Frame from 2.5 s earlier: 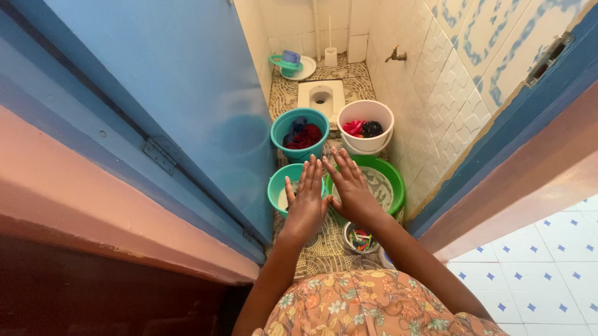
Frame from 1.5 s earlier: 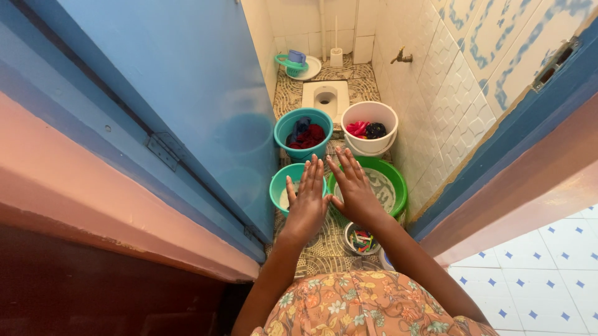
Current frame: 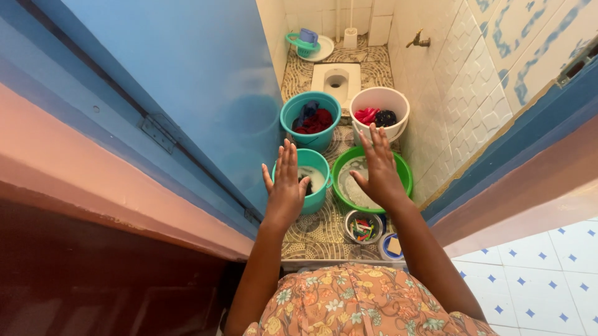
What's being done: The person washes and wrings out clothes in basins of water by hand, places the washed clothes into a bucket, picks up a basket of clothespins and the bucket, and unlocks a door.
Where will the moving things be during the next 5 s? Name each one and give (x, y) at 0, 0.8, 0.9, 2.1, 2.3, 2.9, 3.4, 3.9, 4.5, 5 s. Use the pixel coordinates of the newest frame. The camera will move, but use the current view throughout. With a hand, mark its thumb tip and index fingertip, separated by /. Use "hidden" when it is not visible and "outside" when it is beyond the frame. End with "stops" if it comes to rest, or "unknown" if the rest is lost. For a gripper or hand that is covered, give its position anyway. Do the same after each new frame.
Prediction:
turquoise bucket: (304, 179) (304, 179) (304, 179) (304, 179) (304, 179) (301, 173) (300, 174) (305, 168) (346, 157) (351, 172)
left hand: (307, 177)/(291, 146) (326, 184)/(319, 159) (329, 185)/(323, 160) (318, 169)/(309, 146) (311, 170)/(297, 154) (293, 185)/(286, 194) (282, 188)/(281, 191) (269, 165)/(274, 178) (313, 136)/(310, 141) (304, 132)/(306, 134)
right hand: (350, 173)/(361, 132) (369, 187)/(371, 151) (370, 189)/(371, 153) (360, 180)/(360, 152) (343, 176)/(343, 163) (322, 177)/(329, 173) (323, 173)/(323, 171) (328, 180)/(330, 175) (358, 173)/(362, 171) (365, 187)/(370, 183)

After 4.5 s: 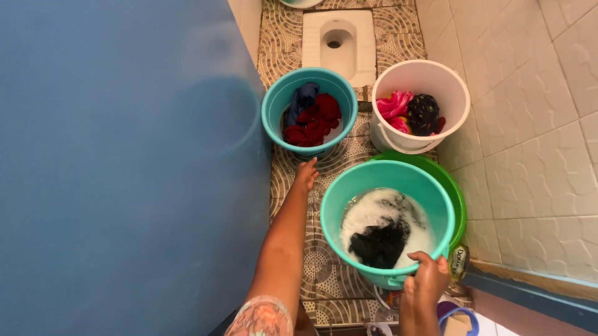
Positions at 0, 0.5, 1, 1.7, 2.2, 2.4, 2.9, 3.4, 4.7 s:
turquoise bucket: (387, 219) (391, 233) (392, 255) (455, 258) (417, 199) (386, 154) (325, 101) (312, 120) (313, 125)
blue plastic basin: (309, 111) (310, 115) (308, 144) (306, 217) (306, 215) (306, 215) (306, 215) (306, 215) (311, 213)
left hand: (318, 154)/(311, 156) (302, 145)/(304, 144) (304, 182)/(307, 182) (310, 260)/(313, 258) (349, 208)/(343, 183) (322, 173)/(313, 147) (291, 121)/(277, 102) (283, 138)/(276, 122) (298, 262)/(288, 249)
right hand: (414, 255)/(422, 252) (421, 267)/(430, 261) (430, 292)/(439, 284) (509, 300)/(522, 289) (469, 229)/(484, 223) (439, 183)/(450, 170) (363, 112)/(366, 104) (344, 116)/(345, 111) (335, 260)/(350, 252)

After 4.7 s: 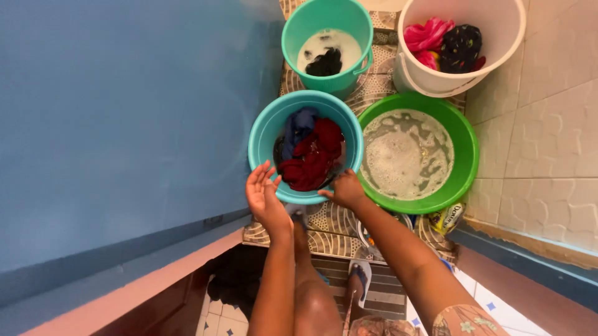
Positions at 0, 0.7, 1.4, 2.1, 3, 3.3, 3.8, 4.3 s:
blue plastic basin: (306, 147) (302, 175) stops
navy blue garment: (298, 130) (307, 154) (316, 169) (313, 162) (316, 176) (318, 163) (294, 175) (313, 174)
left hand: (269, 181)/(261, 167) (306, 187)/(289, 165) (318, 182)/(297, 170) (305, 161)/(302, 164) (312, 170)/(301, 173) (309, 158)/(307, 169) (277, 154)/(306, 157) (278, 174)/(307, 171)
right hand: (319, 195)/(337, 190) (308, 154)/(313, 140) (309, 160)/(316, 149) (296, 161)/(304, 160) (313, 161)/(320, 149) (320, 158)/(323, 145) (291, 205)/(278, 193) (299, 135)/(301, 140)

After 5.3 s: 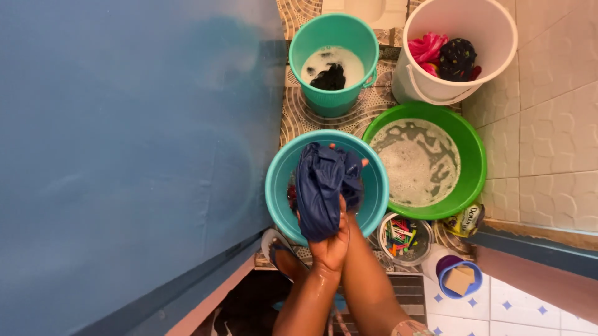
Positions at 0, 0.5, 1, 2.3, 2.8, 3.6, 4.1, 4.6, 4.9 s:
navy blue garment: (327, 188) (339, 196) (340, 192) (347, 159) (452, 76) (452, 53) stops
maroon knitted garment: (292, 195) (292, 195) (292, 195) (292, 195) (292, 195) (330, 185) (332, 181) (323, 171) (321, 170)
left hand: (299, 211)/(328, 190) (298, 231)/(367, 215) (368, 212)/(364, 207) (353, 185)/(337, 173) (358, 170)/(347, 160) (324, 183)/(310, 169) (328, 180)/(322, 183) (321, 160)/(327, 157) (314, 172)/(313, 177)
right hand: (342, 169)/(330, 161) (334, 176)/(321, 166) (309, 185)/(299, 177) (345, 184)/(363, 164) (468, 88)/(470, 72) (335, 174)/(347, 164) (326, 178)/(334, 165) (320, 183)/(336, 161) (322, 184)/(335, 168)

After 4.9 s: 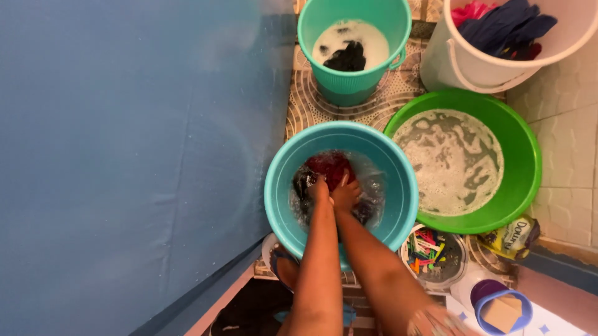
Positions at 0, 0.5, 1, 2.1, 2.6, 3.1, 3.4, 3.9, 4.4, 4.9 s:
maroon knitted garment: (331, 171) (340, 180) (345, 208) (348, 179) (352, 179) (355, 179) (346, 192) (356, 215) (358, 245) (359, 240)
left hand: (322, 172)/(320, 177) (316, 175)/(341, 178) (307, 183)/(360, 167) (326, 155)/(346, 153) (336, 151)/(366, 128) (361, 170)/(388, 157) (357, 152)/(373, 146) (386, 182)/(413, 181) (391, 228)/(403, 225) (384, 235)/(379, 217)
right hand: (331, 186)/(347, 168) (342, 176)/(356, 160) (373, 205)/(352, 199) (379, 238)/(359, 221) (373, 242)/(355, 230) (374, 225)/(340, 211) (421, 179)/(362, 187) (384, 176)/(377, 149) (378, 185)/(357, 163) (338, 192)/(339, 186)

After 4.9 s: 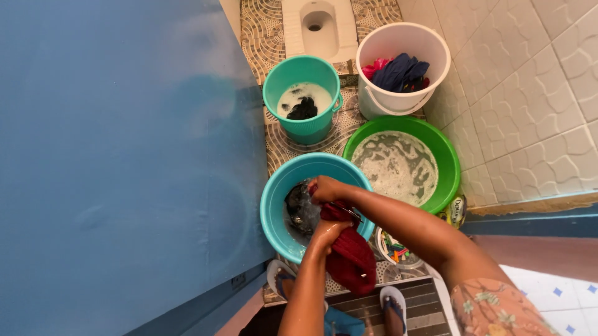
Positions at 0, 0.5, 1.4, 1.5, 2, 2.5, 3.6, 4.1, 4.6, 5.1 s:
maroon knitted garment: (347, 247) (328, 230) (362, 196) (368, 191) (397, 54) (384, 67) (384, 67) hidden hidden hidden
black garment: (302, 207) (302, 207) (302, 207) (302, 207) (302, 207) (323, 219) (315, 198) (319, 202) (318, 213) (314, 206)
left hand: (351, 223)/(346, 213) (336, 215)/(329, 196) (375, 167)/(363, 154) (374, 163)/(369, 150) (351, 159)/(345, 153) (313, 182)/(306, 183) (294, 180)/(315, 174) (300, 199)/(296, 201) (298, 201)/(306, 215) (292, 181)/(307, 178)
right hand: (314, 202)/(314, 198) (326, 176)/(310, 190) (383, 192)/(380, 173) (394, 181)/(389, 164) (427, 37)/(421, 42) (325, 202)/(340, 187) (301, 220)/(309, 209) (314, 204)/(321, 182) (318, 197)/(316, 184) (343, 219)/(328, 206)

